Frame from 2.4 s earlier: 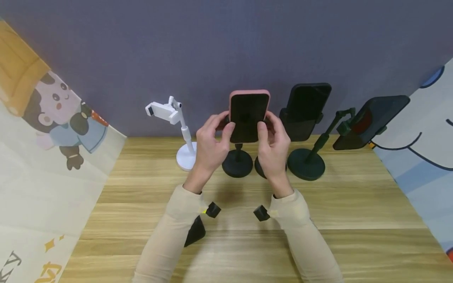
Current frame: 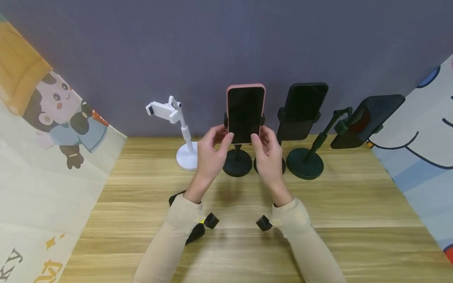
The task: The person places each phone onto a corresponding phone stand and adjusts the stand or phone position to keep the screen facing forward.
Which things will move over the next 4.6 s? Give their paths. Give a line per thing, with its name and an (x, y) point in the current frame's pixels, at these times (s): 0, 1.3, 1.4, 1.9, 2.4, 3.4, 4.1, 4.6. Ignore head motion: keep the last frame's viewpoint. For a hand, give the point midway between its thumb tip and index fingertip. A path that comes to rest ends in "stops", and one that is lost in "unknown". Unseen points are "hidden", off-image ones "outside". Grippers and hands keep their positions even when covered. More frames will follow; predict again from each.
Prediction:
left hand: (233, 131) (223, 162) (221, 163) (201, 154) (166, 133) (155, 104) (161, 107) (166, 112)
right hand: (256, 130) (233, 179) (233, 182) (230, 190) (230, 190) (230, 189) (229, 189) (225, 189)

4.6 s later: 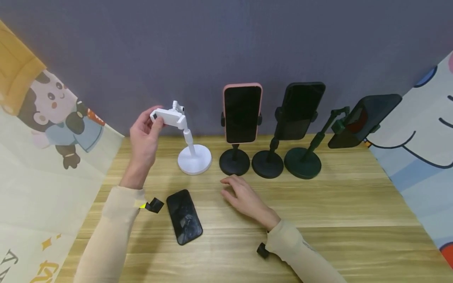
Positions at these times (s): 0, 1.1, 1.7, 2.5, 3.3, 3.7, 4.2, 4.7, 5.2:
white phone stand: (188, 135) (192, 141) stops
left hand: (162, 112) (171, 120) (171, 118) (176, 121) (177, 122) (177, 122) (176, 122) (178, 128) (188, 157)
right hand: (222, 189) (203, 179) stops

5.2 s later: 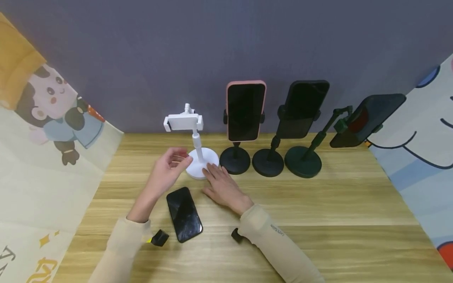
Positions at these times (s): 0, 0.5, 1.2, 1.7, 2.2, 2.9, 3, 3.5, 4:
black phone: (185, 214) (185, 214) (185, 214) (184, 214) (182, 214) (181, 212) (181, 210) (186, 200) (192, 191)
left hand: (189, 155) (192, 180) (175, 193) (167, 191) (160, 190) (163, 188) (163, 187) (165, 185) (176, 184)
right hand: (204, 180) (203, 183) (191, 196) (173, 204) (169, 203) (170, 200) (171, 198) (178, 185) (187, 177)

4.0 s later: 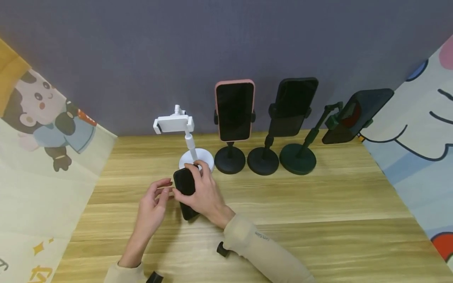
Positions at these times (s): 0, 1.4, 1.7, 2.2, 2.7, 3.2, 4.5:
black phone: (187, 193) (202, 183) (202, 181) (202, 176) (202, 174) (203, 174) (204, 180)
left hand: (170, 186) (198, 195) (199, 197) (200, 193) (201, 190) (201, 188) (152, 138)
right hand: (181, 179) (199, 176) (198, 175) (204, 168) (203, 166) (201, 165) (202, 169)

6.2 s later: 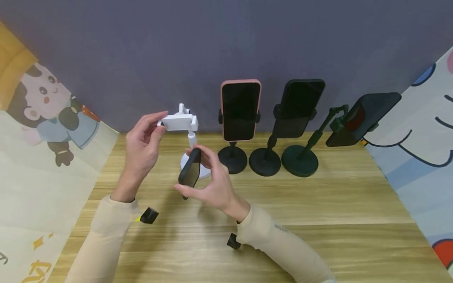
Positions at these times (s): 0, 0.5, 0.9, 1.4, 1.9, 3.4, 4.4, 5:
white phone stand: (192, 138) (192, 129) (196, 141) (195, 142) (191, 172) (188, 167) stops
black phone: (190, 172) (183, 157) (180, 145) (177, 134) (176, 131) (182, 123) stops
left hand: (166, 120) (166, 119) (166, 120) (165, 121) (166, 124) (165, 130) stops
right hand: (186, 167) (177, 154) (174, 141) (170, 129) (170, 122) (178, 108) stops

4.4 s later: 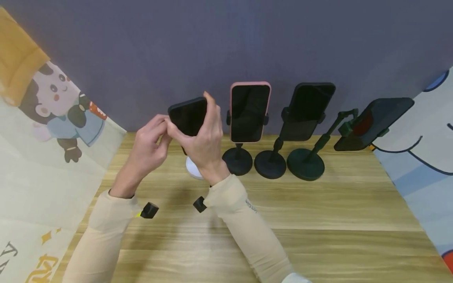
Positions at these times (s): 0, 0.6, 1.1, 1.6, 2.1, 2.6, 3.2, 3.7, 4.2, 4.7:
white phone stand: (193, 168) (193, 168) (191, 167) (190, 167) (192, 166) (194, 159) (199, 156) stops
right hand: (187, 107) (187, 106) (185, 103) (186, 102) (192, 107) (206, 114) (208, 120) (207, 122) stops

